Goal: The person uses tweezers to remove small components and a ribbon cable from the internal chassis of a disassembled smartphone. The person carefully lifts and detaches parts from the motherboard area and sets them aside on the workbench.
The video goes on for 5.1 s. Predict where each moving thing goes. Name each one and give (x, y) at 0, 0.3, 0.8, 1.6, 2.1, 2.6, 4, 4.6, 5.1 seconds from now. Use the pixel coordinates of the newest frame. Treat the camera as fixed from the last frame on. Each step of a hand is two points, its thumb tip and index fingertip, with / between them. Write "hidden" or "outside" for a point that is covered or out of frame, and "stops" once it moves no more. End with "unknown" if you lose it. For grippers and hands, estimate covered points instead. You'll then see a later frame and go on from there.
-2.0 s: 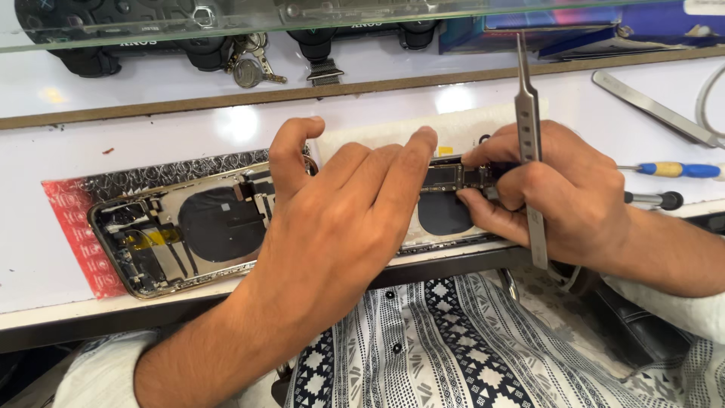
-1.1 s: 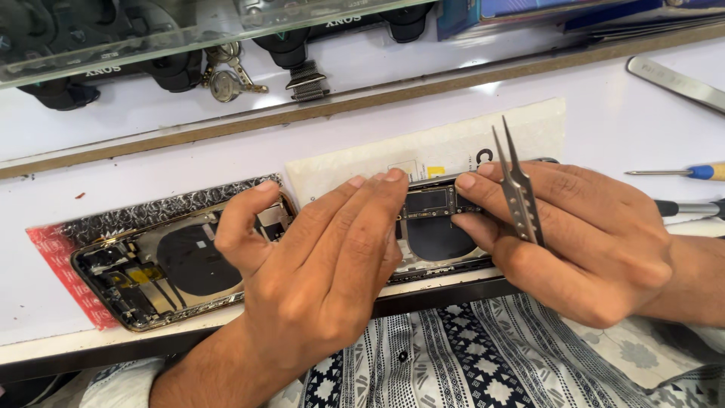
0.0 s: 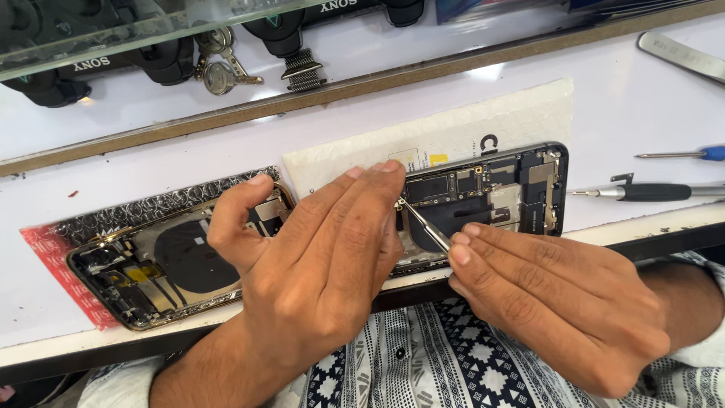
perforated steel tweezers: (439, 237) (430, 240) (524, 335) (568, 287) (532, 341) (427, 234) (418, 236) (541, 273) (513, 215)
left hand: (388, 203)/(391, 176) (399, 203)/(391, 175) (375, 206)/(383, 172) (368, 206)/(372, 173) (372, 206)/(372, 173) (360, 204)/(372, 167) (366, 217)/(377, 160) (361, 220)/(370, 160) (374, 224)/(373, 166)
right hand: (458, 270)/(468, 251) (458, 293)/(458, 267) (465, 294)/(455, 255) (456, 250)/(445, 211) (445, 273)/(439, 240) (437, 249)/(435, 247) (428, 257)/(432, 248) (460, 287)/(476, 268) (457, 214)/(506, 218)

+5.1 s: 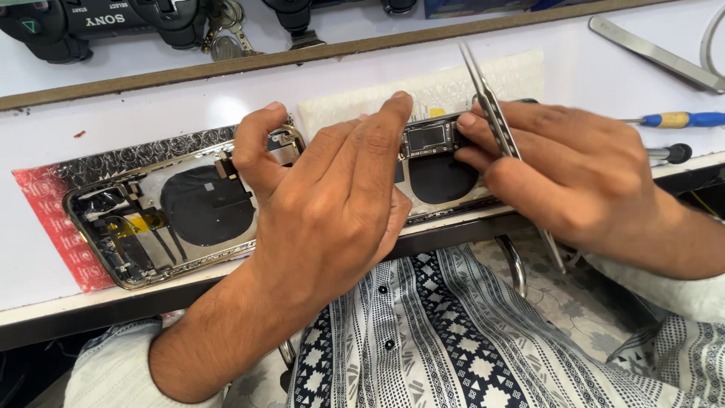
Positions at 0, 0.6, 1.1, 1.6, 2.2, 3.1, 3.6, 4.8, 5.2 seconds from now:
perforated steel tweezers: (511, 156) (511, 111) (513, 99) (500, 91) (510, 103) (511, 98) (509, 110) (524, 108) (542, 121)
phone logic board: (439, 137) (439, 140) (440, 137) (442, 144) (441, 150) (441, 146) (439, 153) (443, 156) (448, 178)
left hand: (384, 173)/(392, 104) (384, 171)/(389, 106) (379, 162)/(383, 109) (396, 159)/(382, 114) (395, 157)/(398, 117) (395, 155)/(388, 124) (392, 154)/(386, 125) (387, 156)/(392, 123) (385, 158)/(394, 129)
right hand: (461, 160)/(505, 160) (466, 157)/(506, 138) (468, 153)/(509, 131) (468, 164)/(503, 129) (457, 171)/(502, 140) (463, 173)/(500, 147) (467, 186)/(499, 154) (479, 194)/(508, 156) (497, 220)/(544, 210)

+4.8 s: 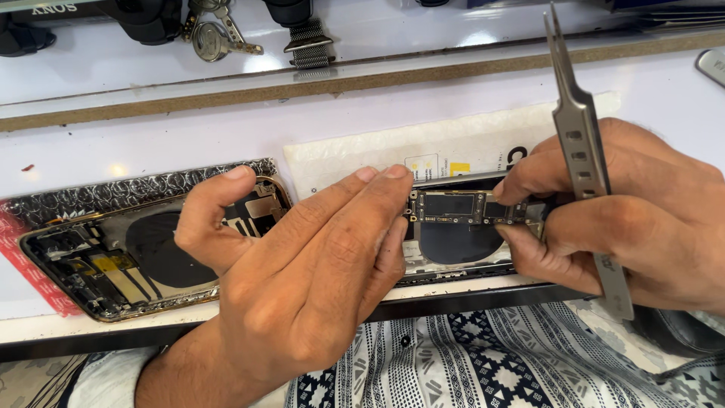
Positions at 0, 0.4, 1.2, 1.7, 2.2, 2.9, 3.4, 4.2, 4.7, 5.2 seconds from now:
perforated steel tweezers: (586, 164) (605, 163) (616, 167) (574, 203) (585, 196) (632, 228) (671, 173) outside outside outside
phone logic board: (467, 209) (470, 216) (481, 218) (472, 216) (476, 210) (491, 235) (513, 214) (564, 175) outside outside
left hand: (392, 216)/(401, 183) (390, 221)/(402, 191) (394, 223)/(402, 186) (403, 222)/(400, 188) (390, 236)/(402, 196) (385, 233)/(403, 198) (395, 230)/(403, 189) (418, 275)/(410, 215) (423, 270)/(408, 216) (421, 270)/(400, 210)
right hand: (505, 258)/(551, 229) (525, 277)/(586, 274) (526, 285)/(573, 275) (493, 240)/(539, 245) (500, 243)/(547, 240) (517, 267)/(584, 278) (557, 247)/(608, 257) (603, 187)/outside outside outside

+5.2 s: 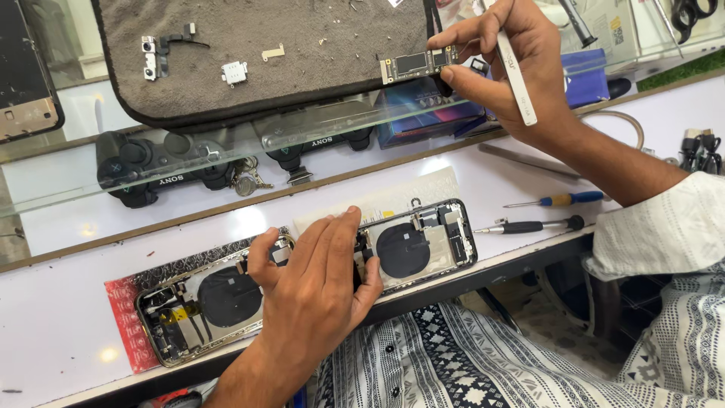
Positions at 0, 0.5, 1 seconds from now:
perforated steel tweezers: (505, 48) (483, 42) (481, 50)
phone logic board: (419, 65) (408, 66) (403, 66)
right hand: (451, 71)/(483, 48) (437, 74)/(471, 63) (440, 72)/(474, 60)

